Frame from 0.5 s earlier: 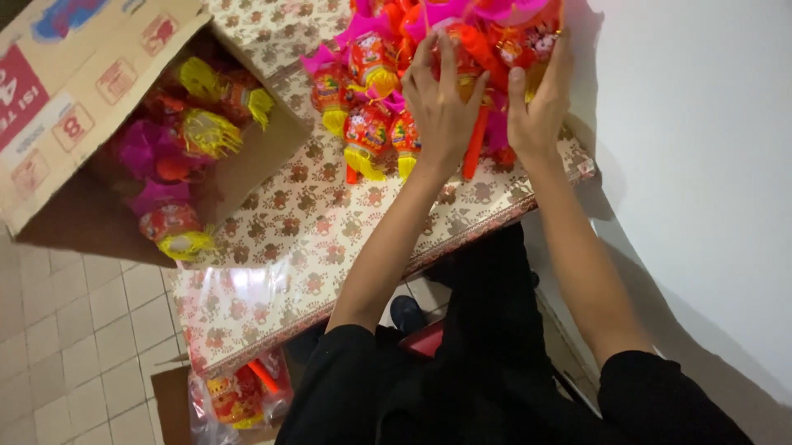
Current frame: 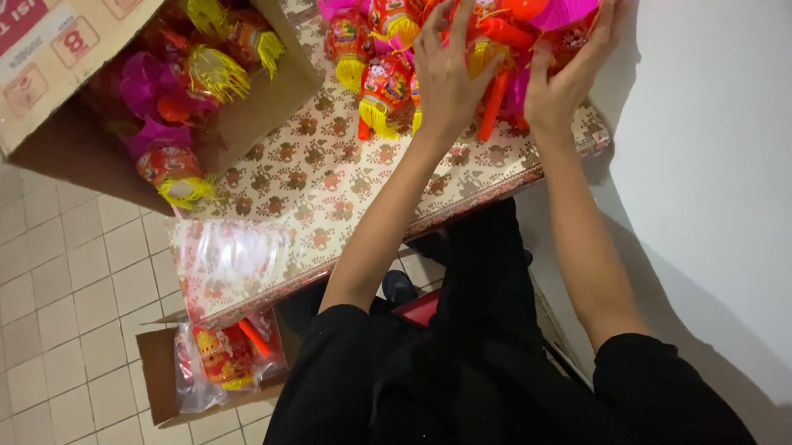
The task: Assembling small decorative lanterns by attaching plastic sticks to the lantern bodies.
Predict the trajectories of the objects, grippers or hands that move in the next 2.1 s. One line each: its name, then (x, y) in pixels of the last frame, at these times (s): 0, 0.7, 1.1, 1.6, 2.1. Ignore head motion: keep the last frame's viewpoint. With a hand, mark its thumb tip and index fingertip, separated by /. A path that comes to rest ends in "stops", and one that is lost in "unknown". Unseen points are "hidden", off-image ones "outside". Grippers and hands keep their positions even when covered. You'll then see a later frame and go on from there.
red lantern with pink top and orange stick: (563, 25) (554, 5) (564, 21) (550, 34) (541, 34)
left hand: (502, 51)/outside (492, 28)/outside (496, 58)/(501, 5) (426, 93)/(408, 48) (270, 146)/(256, 129)
right hand: (545, 36)/(611, 3) (535, 22)/outside (562, 44)/(627, 7) (552, 43)/(590, 4) (499, 62)/(550, 30)

